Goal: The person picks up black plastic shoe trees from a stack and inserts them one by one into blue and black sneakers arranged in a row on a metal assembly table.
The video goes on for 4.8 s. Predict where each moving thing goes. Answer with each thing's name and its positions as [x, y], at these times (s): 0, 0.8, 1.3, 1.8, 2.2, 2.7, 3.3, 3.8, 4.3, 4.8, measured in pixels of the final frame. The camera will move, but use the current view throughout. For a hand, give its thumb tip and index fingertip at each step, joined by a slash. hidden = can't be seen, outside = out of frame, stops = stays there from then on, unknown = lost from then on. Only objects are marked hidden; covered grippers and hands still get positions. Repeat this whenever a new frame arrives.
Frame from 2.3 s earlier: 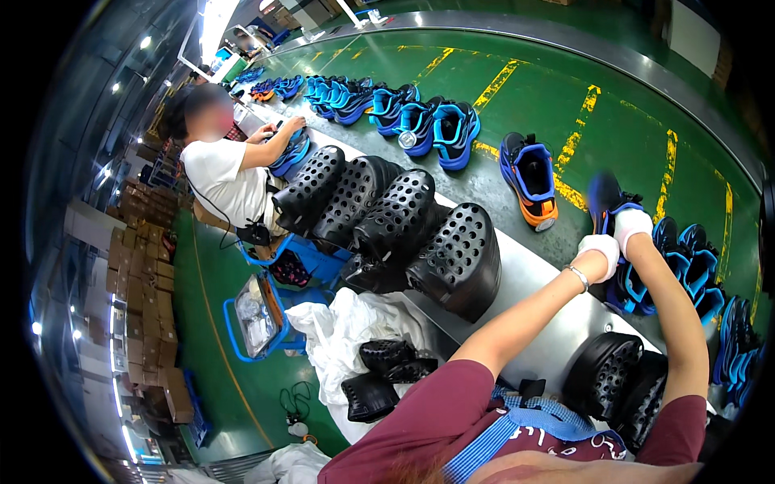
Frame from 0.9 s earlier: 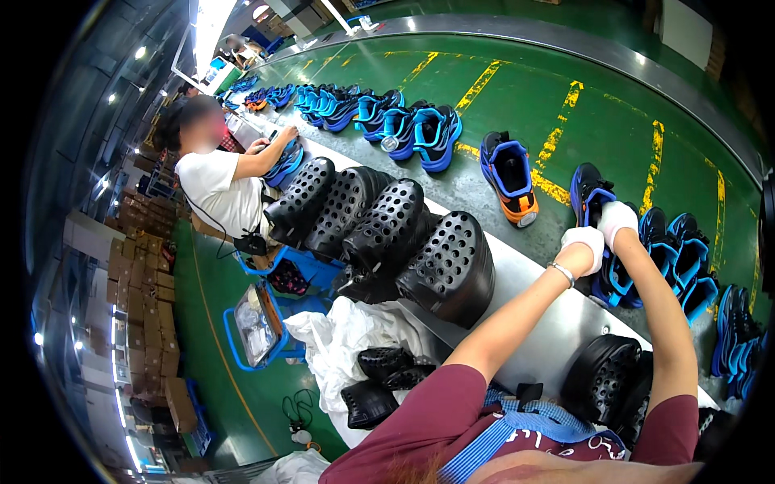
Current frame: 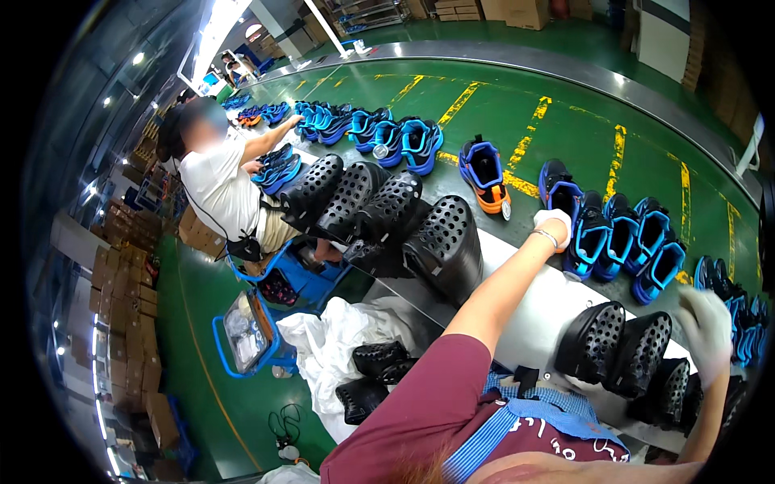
black, purple and orange sneaker: [558, 196] [490, 160] [481, 158] [473, 155] [477, 154] [479, 155] [463, 150] stops
blue and black sneaker: [587, 238] [587, 238] [587, 238] [587, 238] [587, 238] [587, 238] [587, 238] [532, 201] [572, 216] [560, 205]
black perforated shoe tree: [670, 392] [670, 392] [670, 392] [670, 392] [670, 392] [670, 392] [670, 392] [670, 392] [670, 392] [665, 353]
left hand: [560, 240]/[555, 233] [501, 206]/[503, 202] [480, 194]/[484, 188] [459, 190]/[464, 180] [467, 192]/[469, 179] [463, 180]/[465, 167] [516, 198]/[517, 181] [529, 219]/[529, 199] [591, 234]/[585, 223] [567, 225]/[573, 207]
right hand: [683, 314]/[685, 296] [602, 412]/[599, 410] [599, 388]/[595, 388] [601, 379]/[600, 379] [602, 383]/[603, 382] [602, 381]/[604, 380] [602, 391]/[603, 393] [604, 391]/[607, 391] [604, 391]/[603, 396] [638, 385]/[656, 371]

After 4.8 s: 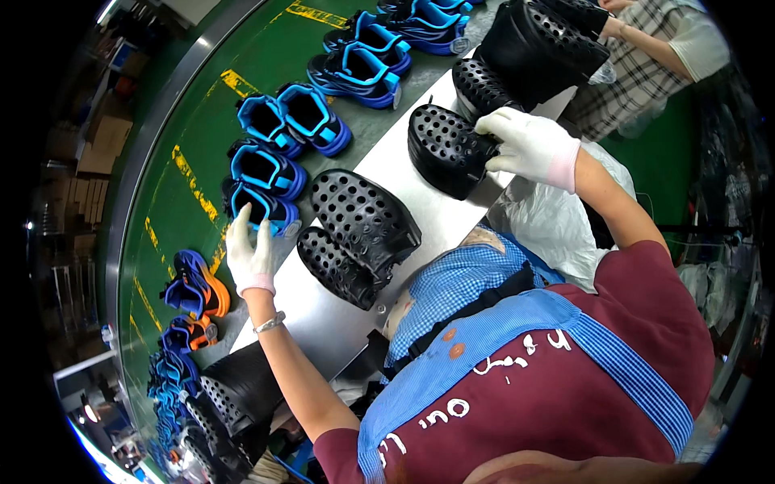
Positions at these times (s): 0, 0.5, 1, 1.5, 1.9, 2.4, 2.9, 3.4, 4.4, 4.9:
blue and black sneaker: [260, 207] [260, 207] [260, 207] [260, 207] [260, 207] [261, 214] [269, 216] [249, 220] [247, 220] [253, 232]
black perforated shoe tree: [451, 140] [452, 139] [426, 118] [243, 278] [260, 253] [254, 218] [244, 214] hidden hidden hidden
left hand: [266, 222]/[250, 207] [275, 238]/[263, 221] [248, 233]/[236, 217] [208, 281]/[217, 254] [235, 257]/[249, 242] [230, 213]/[223, 204] [220, 214]/[228, 224] [283, 235]/[268, 229] [292, 226]/[279, 226] [244, 235]/[227, 246]
right hand: [494, 163]/[485, 131] [491, 159]/[480, 129] [494, 140]/[478, 97] [271, 275]/[269, 242] [268, 254]/[280, 226] [245, 208]/[265, 177] [246, 215]/[250, 203] [255, 220]/[256, 211] [250, 223]/[247, 218] [243, 229]/[249, 219]

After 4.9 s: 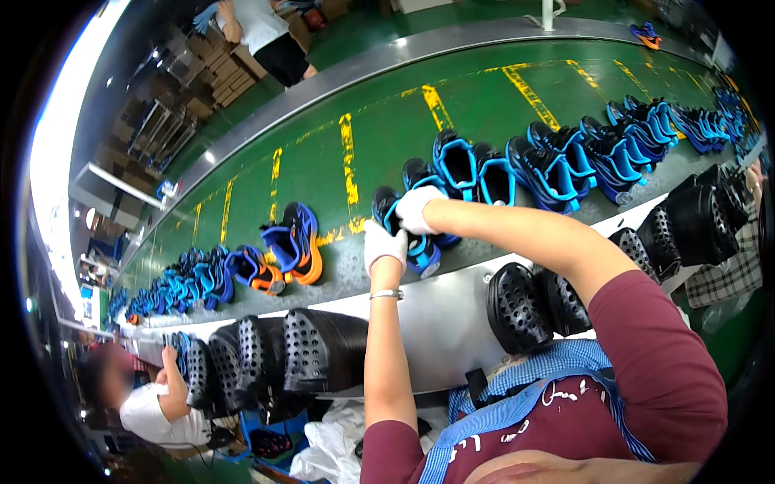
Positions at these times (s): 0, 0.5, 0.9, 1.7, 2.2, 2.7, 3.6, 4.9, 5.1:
blue and black sneaker: [403, 232] [401, 233] [403, 234] [392, 225] [365, 213] [346, 219] stops
blue and black sneaker: [423, 181] [423, 181] [423, 181] [423, 181] [423, 181] [439, 205] [424, 201] stops
blue and black sneaker: [455, 165] [455, 165] [455, 165] [449, 171] [466, 183] [448, 170] stops
blue and black sneaker: [494, 177] [494, 177] [494, 177] [494, 177] [519, 193] [501, 181] stops
black perforated shoe tree: hidden hidden hidden hidden hidden hidden [675, 236] [445, 242] [449, 238]
left hand: [400, 230]/[375, 227] [401, 227]/[361, 219] [400, 233]/[388, 237] [384, 227]/[348, 226] [385, 231]/[358, 220] [464, 226]/[451, 216] [444, 245]/[431, 230] [437, 242]/[443, 221] [438, 234]/[452, 221]
right hand: [405, 225]/[410, 221] [411, 219]/[413, 211] [404, 227]/[409, 220] [451, 189]/[459, 179] [491, 205]/[491, 191] [585, 187]/[583, 179] [657, 254]/[670, 241] [483, 258]/[496, 238] [482, 246]/[493, 230]

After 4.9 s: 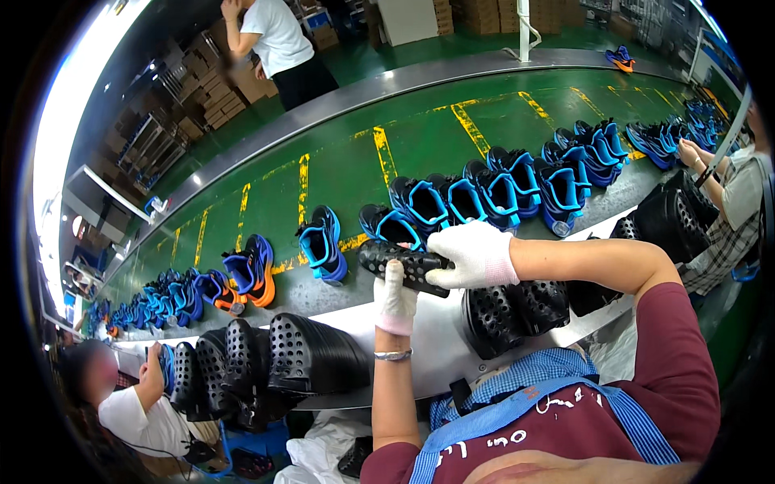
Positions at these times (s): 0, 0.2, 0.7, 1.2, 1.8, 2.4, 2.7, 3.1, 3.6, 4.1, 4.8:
blue and black sneaker: [391, 227] [391, 227] [389, 231] [386, 234] [380, 236] [375, 237] [338, 254] [332, 258] [327, 261] [305, 252] [298, 258]
blue and black sneaker: [420, 203] [420, 203] [420, 203] [420, 203] [420, 203] [420, 203] [420, 203] [420, 203] [420, 203] [420, 203] [365, 229]
black perforated shoe tree: [403, 265] [406, 261] [410, 232] [402, 229] hidden hidden hidden hidden hidden hidden hidden
black perforated shoe tree: [601, 269] [601, 269] [601, 269] [601, 269] [601, 269] [601, 269] [601, 269] [601, 269] [601, 269] [601, 269] [576, 281]
left hand: [393, 263]/[401, 245] [395, 256]/[410, 246] [418, 256]/[407, 247] [418, 255]/[412, 249] [421, 260]/[414, 259] [414, 260]/[406, 260] [379, 277]/[370, 266] [360, 287]/[359, 283] [360, 274]/[351, 273] [347, 258]/[333, 253] [398, 255]/[388, 255]
right hand: [435, 277]/[449, 259] [434, 266]/[447, 252] [418, 223]/[444, 221] [411, 219]/[426, 223] [389, 245]/[394, 238] [376, 242]/[379, 236] [343, 262]/[342, 261] [334, 267]/[336, 263] [448, 280]/[450, 265] [606, 282]/[605, 268] [599, 308]/[600, 281]

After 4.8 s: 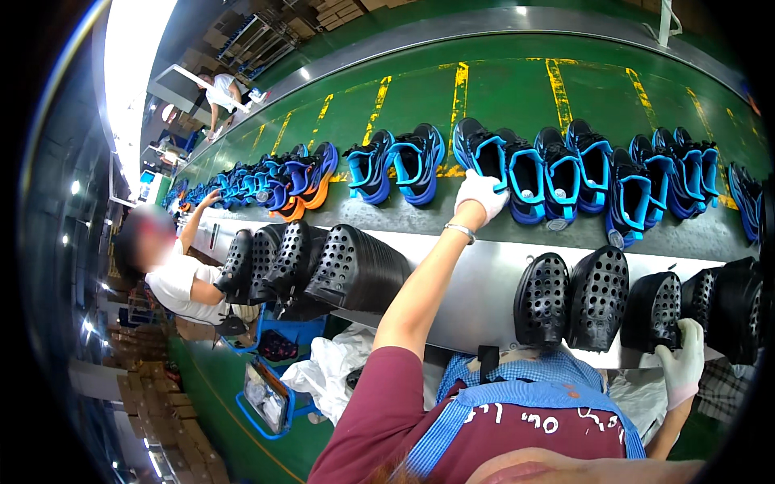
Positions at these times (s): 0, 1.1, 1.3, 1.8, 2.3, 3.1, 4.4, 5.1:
blue and black sneaker: [481, 152] [489, 156] [489, 156] [489, 156] [483, 173] [460, 173] [442, 167] [440, 161]
black perforated shoe tree: [664, 311] [558, 246] [531, 234] [513, 210] [488, 173] hidden hidden hidden
black perforated shoe tree: [701, 299] [701, 299] [701, 299] [701, 299] [701, 299] [701, 299] [701, 299] [709, 317]
left hand: [510, 193]/[499, 190] [548, 186]/[588, 177] [517, 180]/[542, 178] [480, 199]/[487, 192] [502, 211]/[495, 193] [505, 213]/[491, 200] [471, 199]/[460, 200] [454, 191]/[441, 179]
right hand: [667, 353]/[683, 325] [585, 311]/[602, 259] [559, 281]/[573, 248] [532, 230]/[552, 219] [493, 176]/[501, 172] [473, 174]/[470, 167] [593, 251]/[596, 237] [715, 355]/[718, 350]

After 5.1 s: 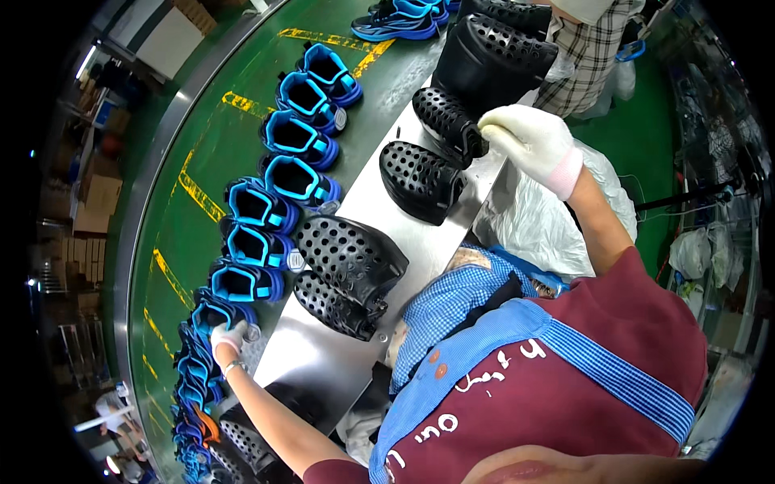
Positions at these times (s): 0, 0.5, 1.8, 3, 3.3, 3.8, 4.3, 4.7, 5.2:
blue and black sneaker: [222, 321] [225, 338] stops
blue and black sneaker: [246, 283] [243, 293] [202, 355] [202, 355] [201, 337] [207, 330] [207, 328] [206, 325] [204, 333]
black perforated shoe tree: [449, 123] [447, 114] [280, 237] [253, 280] [241, 277] hidden hidden hidden hidden
left hand: [243, 329]/[232, 332] [265, 309]/[246, 304] [241, 308]/[253, 260] [250, 317]/[248, 309] [259, 297]/[249, 295] [272, 293]/[269, 294] [272, 295]/[267, 297] [270, 291]/[267, 295] [266, 296]/[264, 301]
right hand: [484, 135]/[481, 128] [466, 133]/[463, 106] [318, 280]/[273, 275] [240, 304]/[247, 278] [216, 296]/[233, 270] [238, 297]/[238, 291] [234, 301]/[231, 293] [234, 303]/[234, 293] [228, 312]/[232, 303]

